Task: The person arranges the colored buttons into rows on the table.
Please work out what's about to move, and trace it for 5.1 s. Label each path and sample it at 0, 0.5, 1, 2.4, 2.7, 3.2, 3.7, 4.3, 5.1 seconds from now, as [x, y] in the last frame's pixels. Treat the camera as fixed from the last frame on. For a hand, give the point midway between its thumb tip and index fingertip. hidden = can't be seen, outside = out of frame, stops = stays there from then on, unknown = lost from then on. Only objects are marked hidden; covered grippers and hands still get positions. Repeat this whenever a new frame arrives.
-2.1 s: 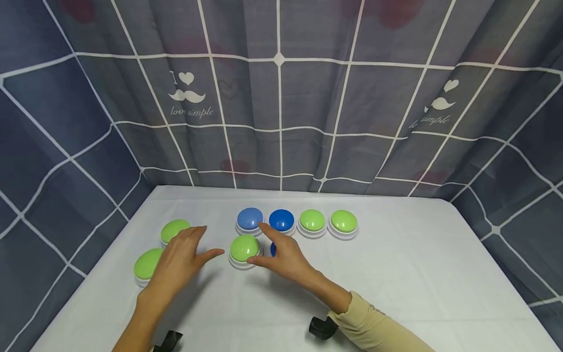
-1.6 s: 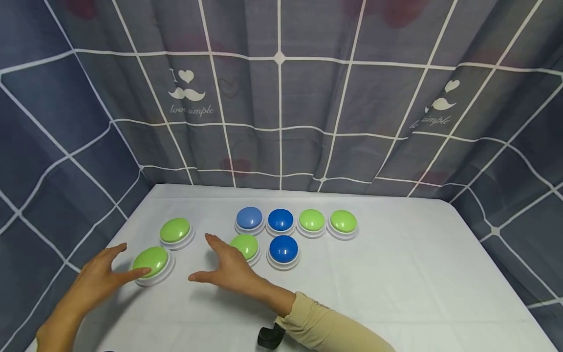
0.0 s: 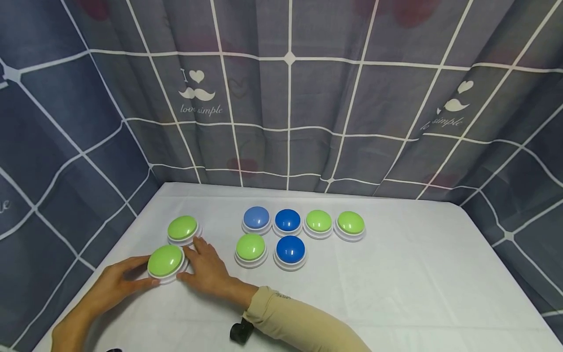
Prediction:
green button with white base: [166, 262] [172, 262] [209, 253] [325, 259] [326, 257] stops
left hand: [149, 273] [156, 273] [193, 263] [311, 265] [310, 264] [313, 262] [312, 260] [300, 245] [166, 224]
right hand: [175, 262] [177, 263] [215, 255] [332, 266] [333, 265] [335, 261] [334, 258] [332, 250] [234, 228]

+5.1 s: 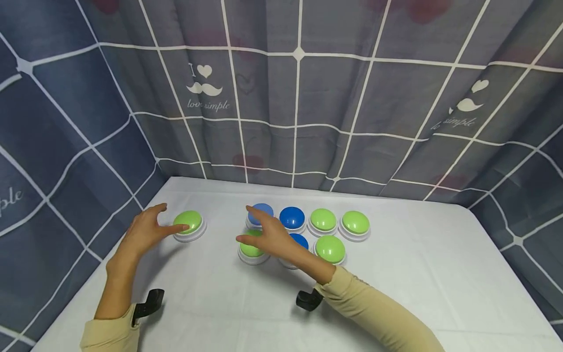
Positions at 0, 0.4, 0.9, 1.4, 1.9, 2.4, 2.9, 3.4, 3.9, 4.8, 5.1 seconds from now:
green button with white base: [188, 224] [188, 224] [188, 224] [189, 224] [194, 214] [241, 210] [311, 228] [358, 251] [366, 258] stops
left hand: [172, 218] [166, 234] [176, 234] [176, 232] [180, 223] [227, 220] [298, 236] [345, 258] [353, 264] stops
right hand: [239, 224] [206, 225] [202, 227] [195, 228] [200, 216] [249, 212] [321, 233] [368, 256] [376, 265] stops

